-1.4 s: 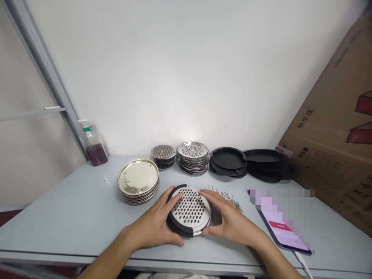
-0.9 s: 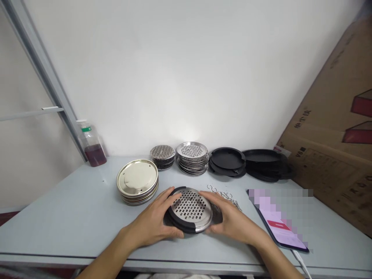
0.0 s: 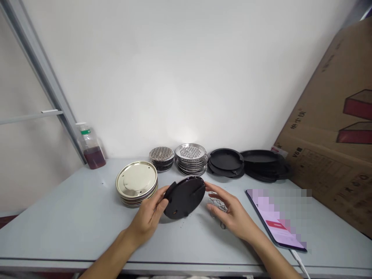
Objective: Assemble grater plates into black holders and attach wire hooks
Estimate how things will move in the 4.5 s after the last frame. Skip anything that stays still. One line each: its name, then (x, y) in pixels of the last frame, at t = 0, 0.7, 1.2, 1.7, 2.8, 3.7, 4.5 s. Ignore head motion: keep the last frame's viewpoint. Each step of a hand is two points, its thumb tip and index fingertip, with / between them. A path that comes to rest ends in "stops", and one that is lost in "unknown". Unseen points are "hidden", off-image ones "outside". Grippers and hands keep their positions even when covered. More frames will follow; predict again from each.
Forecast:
black round holder with grater plate: (184, 198) (191, 219) (189, 220) (187, 225) stops
wire hook: hidden hidden hidden hidden hidden (216, 195) (191, 186)
small metal ring: hidden hidden hidden hidden hidden (211, 201) (182, 186)
left hand: (166, 199)/(172, 187) (172, 204)/(176, 196) (173, 211)/(174, 202) (183, 248)/(186, 201) (188, 230)/(190, 203) (211, 208)/(212, 203) (183, 185)/(185, 184)
right hand: (210, 204)/(206, 183) (205, 249)/(196, 191) (205, 245)/(195, 196) (206, 248)/(194, 202) (218, 200)/(214, 202) (221, 195)/(216, 196) (192, 185)/(187, 185)

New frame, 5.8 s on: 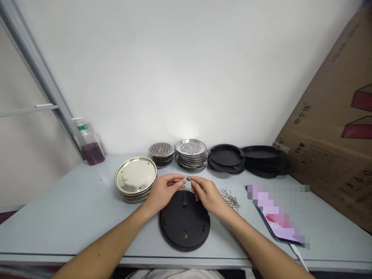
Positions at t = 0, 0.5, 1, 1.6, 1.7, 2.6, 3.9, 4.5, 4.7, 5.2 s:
wire hook: (189, 179) (191, 181) (190, 186) (192, 185) (190, 184) (189, 184) (188, 182) (189, 181) (187, 181) (187, 183)
left hand: (186, 182)/(186, 178) (186, 185)/(190, 183) (187, 193)/(191, 190) (187, 195)/(192, 197) (187, 192)/(191, 192) (185, 185)/(186, 186) (187, 185)/(187, 187) (183, 182)/(184, 182) (181, 183)/(183, 184) (183, 184)/(184, 190)
right hand: (192, 181)/(188, 186) (191, 179)/(189, 183) (186, 187)/(186, 191) (188, 185)/(192, 193) (189, 184)/(192, 192) (191, 184)/(187, 185) (191, 186)/(185, 186) (191, 183)/(184, 184) (189, 183)/(181, 185) (187, 183)/(185, 194)

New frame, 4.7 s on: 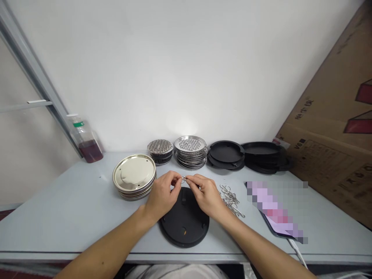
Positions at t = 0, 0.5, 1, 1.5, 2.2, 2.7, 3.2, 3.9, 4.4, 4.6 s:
wire hook: (185, 178) (185, 180) (186, 179) (187, 179) (198, 168) (193, 171) (192, 173) (192, 174) (190, 177) (188, 180)
small metal ring: (182, 179) (183, 180) (183, 180) (185, 180) (196, 200) (195, 198) (193, 194) (191, 188) (187, 182) (185, 183)
left hand: (179, 180)/(181, 181) (182, 181)/(183, 187) (182, 178)/(186, 177) (184, 181)/(188, 176) (189, 191)/(190, 188) (197, 203)/(199, 197) (197, 204)/(196, 197) (192, 192)/(193, 193) (187, 183)/(187, 183) (188, 181)/(188, 184)
right hand: (188, 180)/(180, 182) (186, 180)/(184, 191) (186, 181)/(189, 192) (186, 180)/(188, 190) (198, 170)/(195, 169) (194, 174)/(194, 173) (194, 173)/(192, 172) (195, 173)/(193, 172) (192, 177)/(189, 175) (189, 180)/(186, 179)

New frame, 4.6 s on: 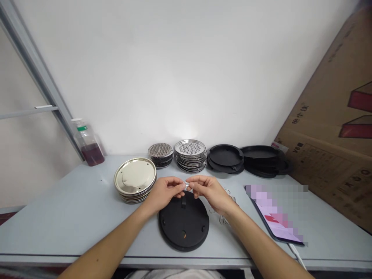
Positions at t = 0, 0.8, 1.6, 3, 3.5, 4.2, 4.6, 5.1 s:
left hand: (188, 185)/(188, 188) (184, 184)/(186, 178) (187, 185)/(186, 179) (186, 183)/(186, 185) (184, 183)/(187, 185) (184, 183)/(186, 182) (185, 187)/(188, 182) (186, 191)/(189, 191)
right hand: (189, 184)/(186, 182) (191, 182)/(190, 183) (189, 185)/(186, 187) (187, 186)/(182, 183) (189, 188)/(182, 181) (190, 183)/(183, 182) (190, 182)/(189, 187) (187, 192)/(188, 198)

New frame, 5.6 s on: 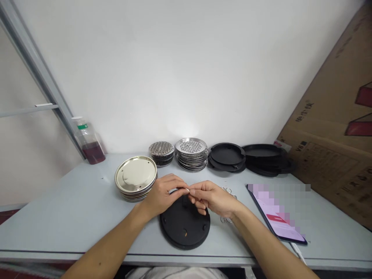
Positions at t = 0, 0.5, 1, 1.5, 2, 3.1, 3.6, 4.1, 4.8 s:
wire hook: (189, 190) (188, 181) (187, 185) (187, 185) (186, 182) (188, 183) (187, 187) stops
small metal ring: (184, 180) (182, 179) (184, 184) (183, 182) (182, 180) (185, 184) (184, 188) stops
left hand: (187, 190)/(190, 190) (182, 179)/(183, 175) (182, 182)/(185, 184) (183, 185)/(187, 186) (180, 177)/(182, 177) (183, 183)/(186, 182) (182, 187)/(186, 186) stops
right hand: (190, 191)/(192, 201) (191, 183)/(185, 188) (187, 184)/(186, 194) (188, 186)/(186, 197) (187, 182)/(189, 193) (189, 184)/(187, 185) (193, 189)/(185, 188) (194, 188)/(184, 186) (193, 191)/(187, 191)

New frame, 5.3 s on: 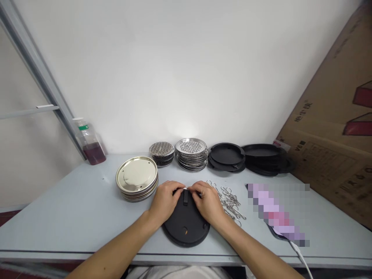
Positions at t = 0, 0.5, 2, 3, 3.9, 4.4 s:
black round holder with grater plate: (186, 217) (186, 226) stops
wire hook: (188, 188) (186, 193) (186, 193) (195, 197) (192, 179) (189, 181)
left hand: (181, 189)/(187, 188) (180, 194)/(186, 193) (179, 196)/(186, 194) (182, 196)/(191, 197) (190, 186)/(190, 194) (188, 189)/(191, 189)
right hand: (194, 191)/(186, 192) (191, 195)/(182, 194) (193, 196)/(185, 198) (194, 198)/(188, 201) (191, 181)/(189, 178) (189, 182)/(187, 179)

